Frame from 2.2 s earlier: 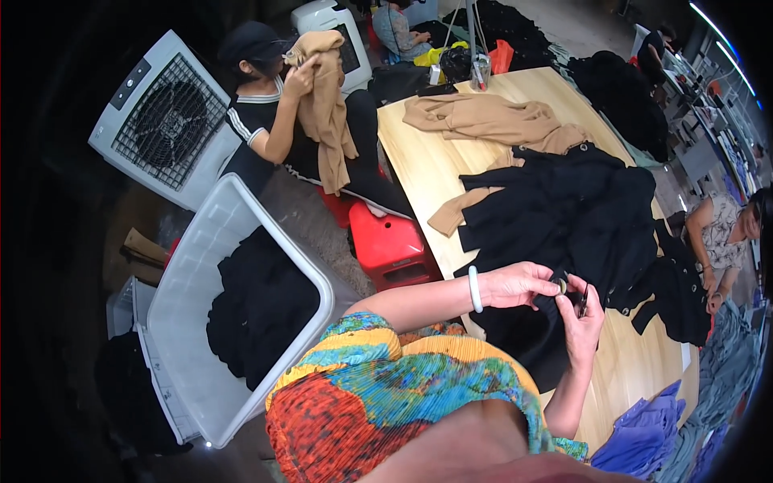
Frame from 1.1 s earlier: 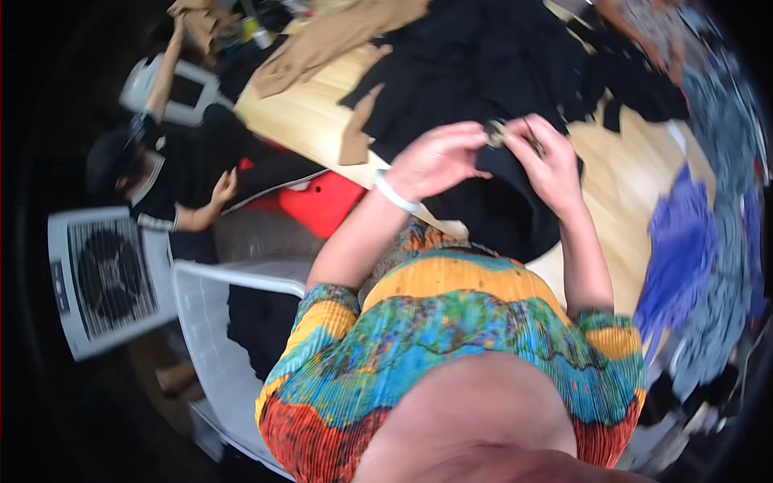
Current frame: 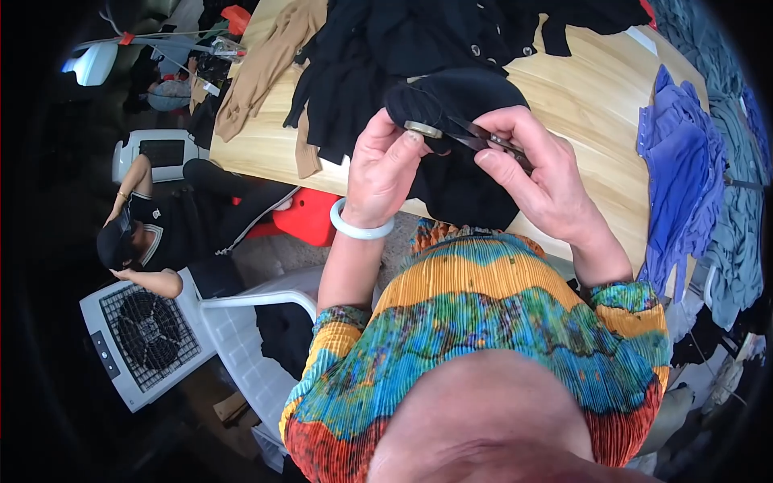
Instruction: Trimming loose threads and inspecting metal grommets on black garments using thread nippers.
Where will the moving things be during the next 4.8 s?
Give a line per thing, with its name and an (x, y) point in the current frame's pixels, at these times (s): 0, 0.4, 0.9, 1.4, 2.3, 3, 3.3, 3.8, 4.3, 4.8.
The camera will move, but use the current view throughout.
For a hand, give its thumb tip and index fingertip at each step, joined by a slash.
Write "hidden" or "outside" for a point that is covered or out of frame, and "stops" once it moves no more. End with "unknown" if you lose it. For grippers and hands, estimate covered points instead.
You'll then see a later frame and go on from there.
thread nippers: (483, 139) (512, 141) (528, 149) (520, 141) (489, 136) (495, 154) (484, 174) (485, 190) (485, 176) (485, 161)
black buttoned cardigan: (461, 157) (490, 162) (504, 171) (506, 169) (469, 187) (476, 191) (473, 185) (483, 172) (483, 174) (494, 180)
left hand: (412, 131)/(422, 104) (446, 137)/(451, 109) (468, 149)/(471, 119) (463, 140)/(465, 114) (455, 144)/(456, 136) (473, 142)/(475, 154) (475, 176)/(474, 173) (475, 197)/(474, 196) (435, 143)/(435, 143) (448, 155)/(448, 152)
right hand: (480, 159)/(486, 131) (511, 157)/(513, 136) (525, 165)/(527, 144) (516, 157)/(518, 141) (485, 146)/(477, 124) (501, 154)/(494, 149) (492, 170)/(480, 167) (490, 184)/(477, 180) (485, 135)/(486, 124) (476, 167)/(480, 161)

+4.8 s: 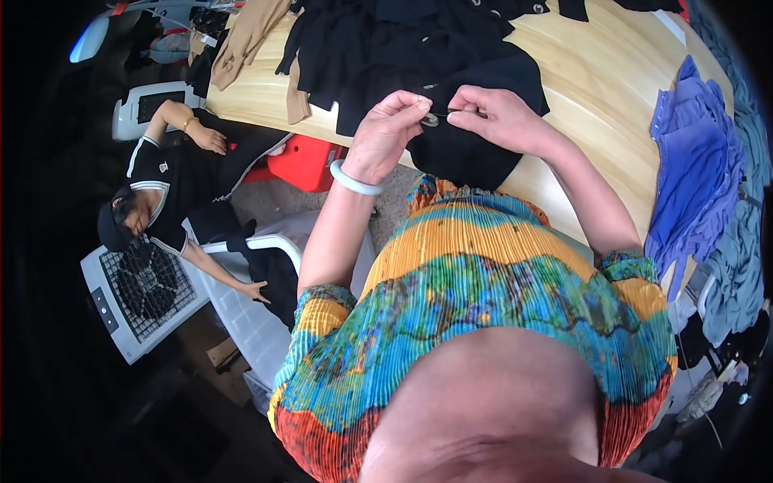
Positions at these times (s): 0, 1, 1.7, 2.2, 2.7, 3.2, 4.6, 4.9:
thread nippers: (465, 112) (459, 135) (467, 131) (472, 128) (489, 101) (554, 89) (612, 111) (559, 38)
black buttoned cardigan: (473, 133) (482, 133) (472, 130) (467, 126) (459, 129) (486, 121) (458, 74) (524, 37)
left hand: (423, 103)/(423, 100) (442, 116)/(444, 116) (463, 130)/(461, 132) (456, 110)/(456, 110) (474, 122)/(473, 125) (470, 154)/(474, 156) (408, 3)/outside unknown
right hand: (454, 117)/(461, 112) (464, 132)/(460, 142) (469, 142)/(471, 148) (478, 129)/(474, 135) (487, 99)/(480, 104) (535, 104)/(535, 83) (572, 117)/(583, 67) (495, 147)/(531, 25)

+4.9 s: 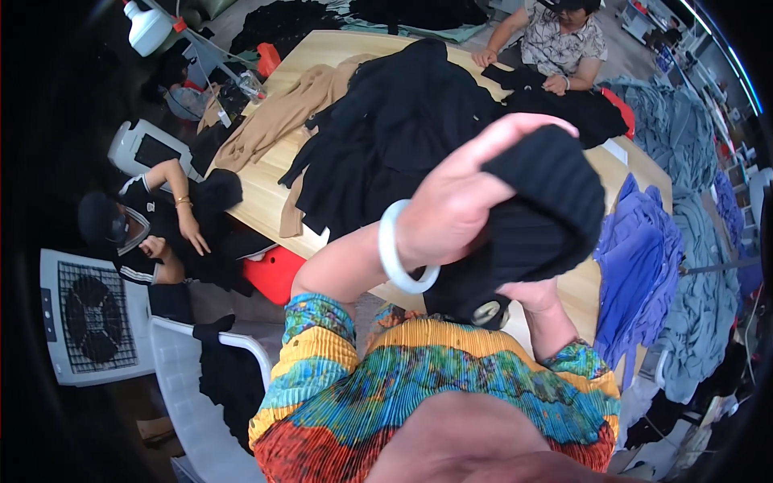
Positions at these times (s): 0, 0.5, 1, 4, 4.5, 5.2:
thread nippers: (526, 199) (482, 143) (450, 109) hidden hidden hidden
black buttoned cardigan: (519, 223) (477, 112) (404, 157) (305, 218) stops
black buttoned cardigan: hidden hidden hidden (167, 431) (267, 363) (239, 382)
left hand: (543, 172)/(567, 130) (347, 176)/(365, 171) (324, 231)/(331, 230) outside (269, 399)/(266, 397) (252, 424)/(245, 420)
right hand: (488, 286)/(515, 201) outside (442, 111)/(453, 106) unknown

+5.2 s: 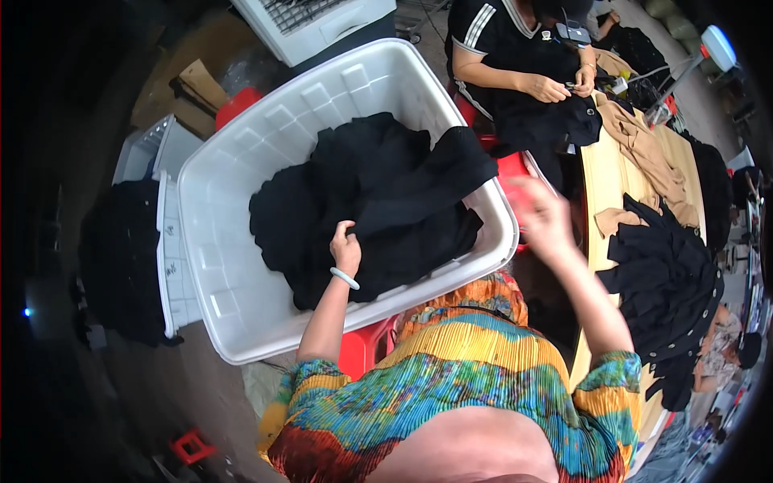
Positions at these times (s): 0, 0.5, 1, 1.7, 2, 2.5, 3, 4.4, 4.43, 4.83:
thread nippers: hidden (416, 254) (422, 282) (522, 279) (672, 290) (725, 387) hidden (623, 376) (621, 378) (627, 383)
black buttoned cardigan: (411, 199) (418, 222) (421, 225) (441, 234) (518, 273) (632, 294) (687, 392) (598, 362) (586, 360) (607, 377)
left hand: (352, 233)/(352, 221) (385, 271)/(383, 261) (354, 255)/(358, 252) (354, 223)/(362, 219) (351, 172)/(373, 169) (721, 218)/(676, 213) unknown
right hand: (516, 202)/(514, 184) (410, 269)/(406, 260) (418, 287)/(419, 285) (502, 294)/(502, 288) (637, 316)/(636, 282) (716, 389)/(723, 371) unknown

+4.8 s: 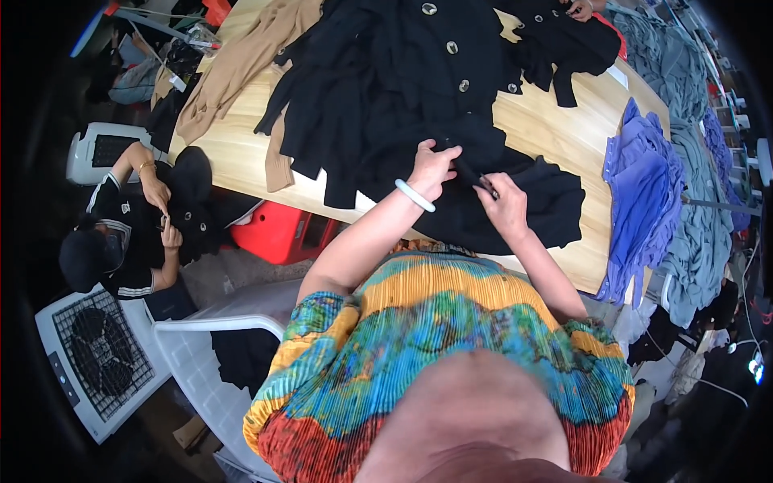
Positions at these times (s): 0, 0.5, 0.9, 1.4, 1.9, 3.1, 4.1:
thread nippers: (489, 188) (485, 201) (572, 121) (589, 97) hidden (697, 244) (671, 204)
black buttoned cardigan: (483, 187) (485, 177) (484, 188) (494, 188) (501, 198) (626, 285) (600, 250)
left hand: (459, 146)/(444, 144) (439, 103)/(454, 80) (417, 132)/(399, 123) (452, 220)/(442, 198) (442, 239)/(435, 223) (664, 223)/(685, 206) (568, 245)/(591, 212)
right hand: (481, 186)/(486, 180) (450, 199)/(463, 186) (536, 121)/(546, 114) (558, 99)/(563, 93) (597, 149)/(601, 134) (661, 263)/(676, 181) (653, 205)/(643, 196)

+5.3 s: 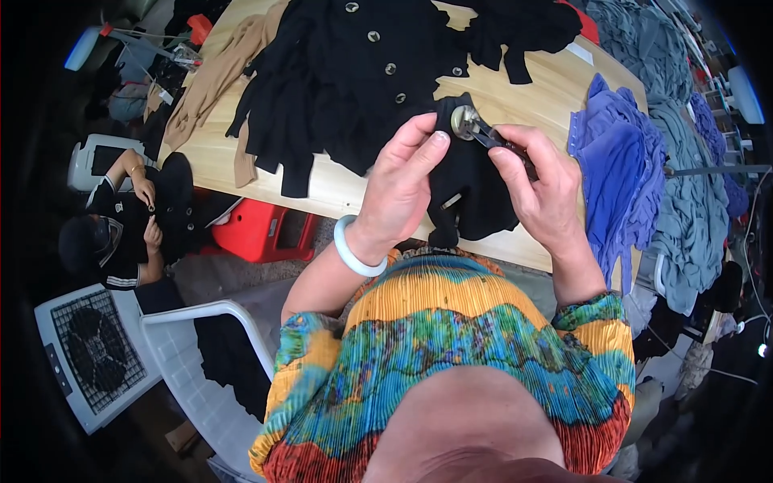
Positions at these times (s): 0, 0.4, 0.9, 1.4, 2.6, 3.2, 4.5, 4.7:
thread nippers: (493, 139) (487, 134) (487, 130) (490, 133) (521, 100) (585, 83) (503, 158) (516, 147)
black buttoned cardigan: (465, 181) (464, 181) (468, 181) (477, 179) (485, 182) (508, 157) (480, 174) (484, 180)
left hand: (440, 136)/(454, 116) (438, 135)/(453, 116) (442, 132)/(457, 115) (453, 130)/(466, 114) (460, 127)/(478, 140) (471, 167)/(493, 137) (459, 137)/(472, 133) (460, 137)/(478, 134)
right hand: (493, 152)/(503, 134) (492, 150)/(500, 134) (493, 143)/(500, 130) (495, 144)/(502, 132) (519, 123)/(523, 103) (559, 86)/(557, 79) (498, 155)/(495, 138) (509, 143)/(507, 127)

